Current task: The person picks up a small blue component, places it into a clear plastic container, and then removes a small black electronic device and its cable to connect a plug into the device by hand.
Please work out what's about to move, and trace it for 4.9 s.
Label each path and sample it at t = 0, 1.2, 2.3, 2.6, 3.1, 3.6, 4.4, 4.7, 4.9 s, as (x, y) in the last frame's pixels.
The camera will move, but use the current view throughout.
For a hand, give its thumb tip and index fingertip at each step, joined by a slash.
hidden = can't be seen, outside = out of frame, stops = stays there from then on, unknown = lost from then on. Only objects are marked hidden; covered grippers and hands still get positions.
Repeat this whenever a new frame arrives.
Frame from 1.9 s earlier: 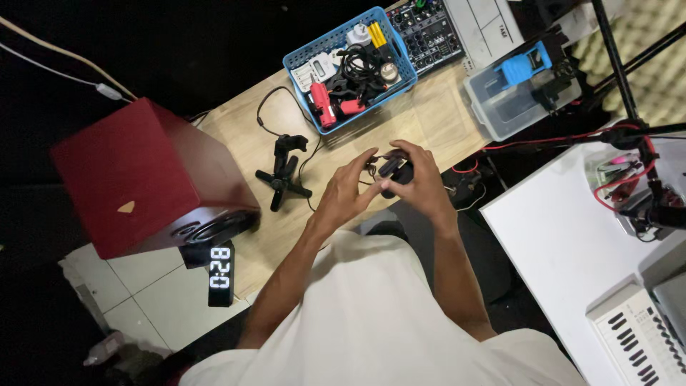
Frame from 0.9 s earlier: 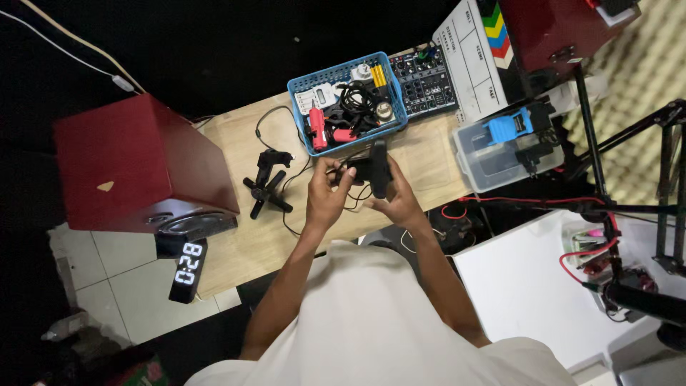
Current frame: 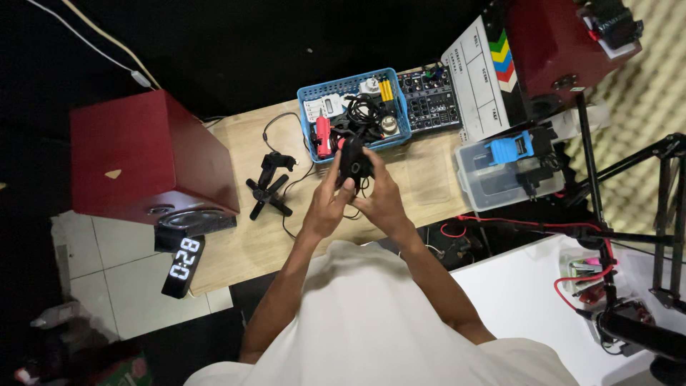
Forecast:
black webcam with cable: (355, 162) (331, 183) (332, 185) (330, 181) (302, 163) (313, 167) (324, 166) (332, 173) (333, 177)
left hand: (349, 181)/(339, 153) (340, 188)/(340, 169) (338, 181)/(343, 174) (329, 172)/(335, 171) (308, 155)/(305, 154) (314, 156)/(316, 156) (331, 162)/(322, 155) (334, 164)/(329, 159) (336, 166)/(333, 161)
right hand: (343, 193)/(366, 149) (350, 200)/(346, 183) (343, 170)/(339, 170) (346, 171)/(338, 170) (338, 194)/(333, 183) (346, 205)/(334, 201) (350, 211)/(335, 205) (343, 202)/(340, 195) (349, 190)/(346, 181)

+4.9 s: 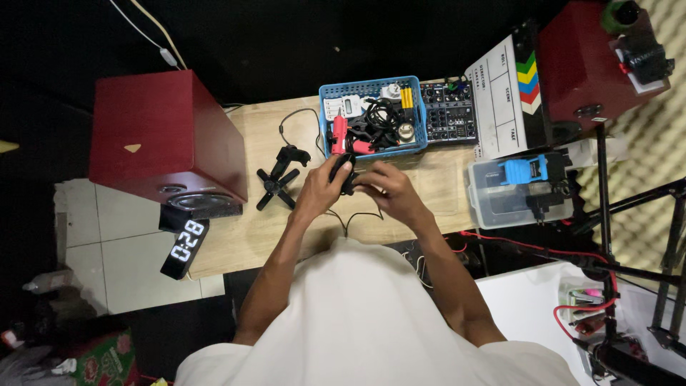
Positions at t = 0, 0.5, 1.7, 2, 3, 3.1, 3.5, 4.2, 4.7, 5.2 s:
black webcam with cable: (344, 175) (350, 183) (332, 171) (330, 168) (341, 174) (344, 176) (350, 186) (346, 212) (342, 206) (334, 196)
left hand: (348, 164)/(345, 159) (353, 180)/(358, 170) (330, 155)/(336, 161) (326, 152)/(330, 156) (344, 157)/(343, 143) (343, 157)/(348, 146) (352, 171)/(362, 160) (355, 220)/(355, 191) (348, 203)/(350, 186) (334, 181)/(336, 175)
right hand: (358, 189)/(357, 180) (365, 174)/(366, 169) (353, 179)/(348, 168) (349, 184)/(347, 176) (364, 205)/(351, 196) (362, 203)/(354, 198) (359, 202)/(360, 192) (356, 203)/(357, 196) (357, 193)/(356, 189) (361, 187)/(362, 184)

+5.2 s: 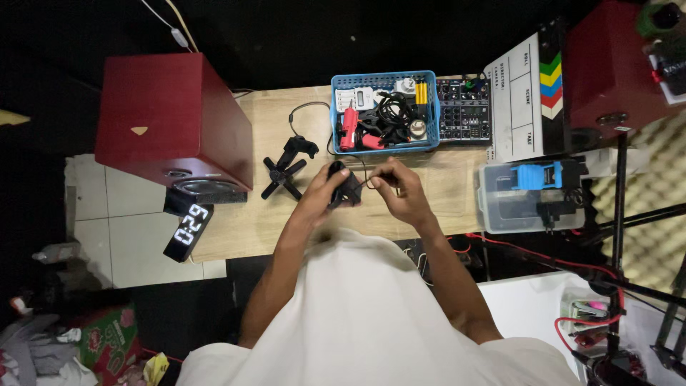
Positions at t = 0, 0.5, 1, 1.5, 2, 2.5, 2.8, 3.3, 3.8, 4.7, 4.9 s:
black webcam with cable: (344, 187) (333, 172) (345, 178) (358, 189) (349, 185) (345, 188) (346, 188) (347, 186) (332, 169) (355, 188) (355, 189)
left hand: (344, 171)/(347, 165) (323, 153)/(338, 157) (355, 170)/(345, 151) (360, 193)/(365, 158) (360, 185)/(355, 167) (349, 184)/(349, 171) (349, 180)/(350, 169) (349, 172)/(350, 164) (345, 163)/(333, 149) (362, 178)/(360, 164) (363, 181)/(364, 165)
right hand: (373, 179)/(374, 176) (373, 238)/(366, 234) (370, 211)/(365, 206) (377, 167)/(375, 163) (366, 177)/(364, 174) (359, 178)/(356, 175) (351, 191)/(348, 184) (355, 197)/(352, 197) (351, 223)/(348, 214) (367, 196)/(365, 188) (368, 191)/(365, 181)

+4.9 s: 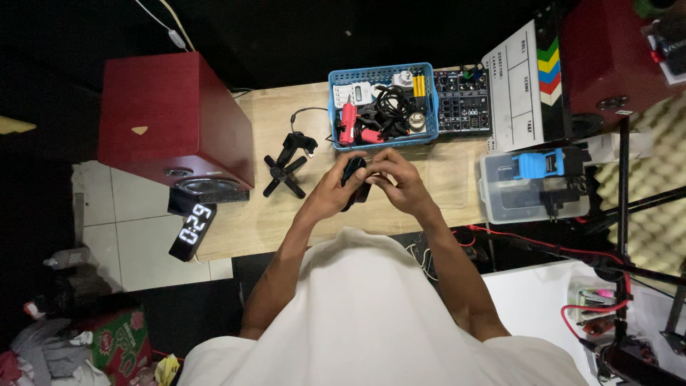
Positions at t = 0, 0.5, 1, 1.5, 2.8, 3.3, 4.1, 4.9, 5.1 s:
black webcam with cable: (356, 179) (354, 188) (352, 178) (361, 179) (353, 164) (347, 159) (347, 156) (352, 175) (352, 175)
left hand: (363, 171)/(363, 156) (363, 182)/(369, 164) (353, 165)/(356, 146) (359, 163)/(359, 145) (357, 150)/(350, 143) (352, 145)/(341, 143) (368, 154)/(342, 141) (351, 158)/(357, 160) (347, 163)/(356, 156)
right hand: (369, 181)/(365, 171) (374, 173)/(378, 168) (371, 166)/(369, 165) (377, 163)/(376, 166) (370, 175)/(360, 174) (357, 189)/(355, 195) (360, 196)/(361, 192) (361, 171)/(360, 163) (363, 171)/(366, 164)

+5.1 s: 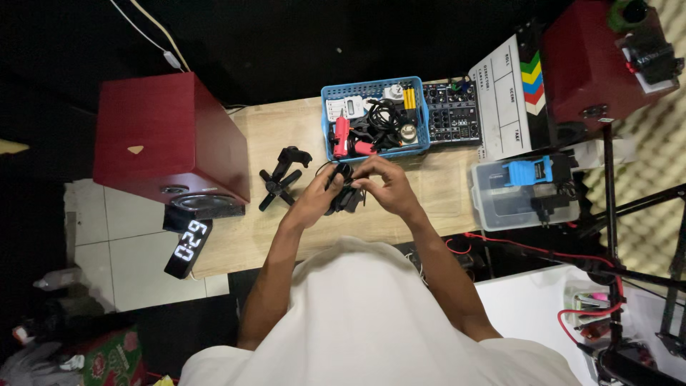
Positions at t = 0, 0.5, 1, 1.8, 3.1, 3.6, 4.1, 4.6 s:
black webcam with cable: (344, 189) (340, 184) (332, 175) (315, 163) (343, 196) (346, 197) (343, 181) (337, 169)
left hand: (339, 177)/(348, 170) (331, 171)/(349, 162) (319, 163)/(331, 156) (310, 148)/(316, 145) (348, 171)/(356, 172) (353, 190)/(362, 173) (336, 170)/(351, 150) (326, 155)/(331, 140)
right hand: (355, 184)/(358, 177) (367, 171)/(365, 170) (362, 181)/(356, 173) (345, 206)/(339, 198) (354, 195)/(349, 188) (367, 188)/(365, 180) (369, 175)/(362, 165) (354, 183)/(350, 173)

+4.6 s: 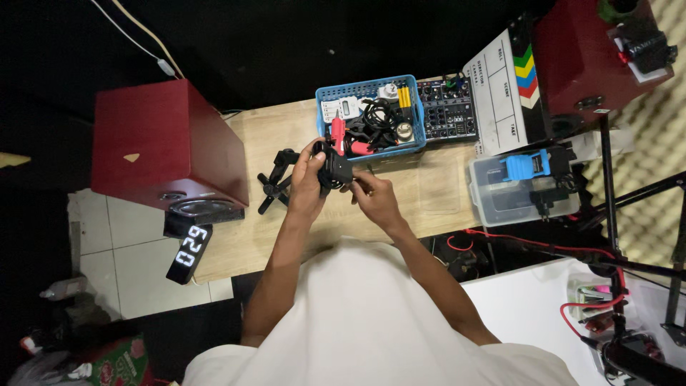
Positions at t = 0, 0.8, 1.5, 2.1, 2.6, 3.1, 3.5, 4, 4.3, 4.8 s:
black webcam with cable: (333, 168) (310, 157) (345, 192) (343, 194) (341, 190) (340, 181) (340, 174) (335, 180) (337, 182) (348, 187)
left hand: (321, 155)/(326, 139) (327, 150)/(303, 135) (356, 176)/(352, 156) (353, 194)/(360, 163) (339, 184)/(357, 156) (326, 164)/(343, 138) (320, 157)/(339, 135) (322, 164)/(337, 144) (328, 165)/(331, 159) (339, 191)/(346, 163)
right hand: (351, 182)/(346, 171) (342, 214)/(336, 198) (358, 197)/(354, 188) (367, 185)/(364, 172) (370, 178)/(366, 173) (366, 170)/(360, 166) (369, 167)/(364, 160) (365, 172)/(360, 165) (368, 169)/(365, 163) (374, 172)/(372, 167)

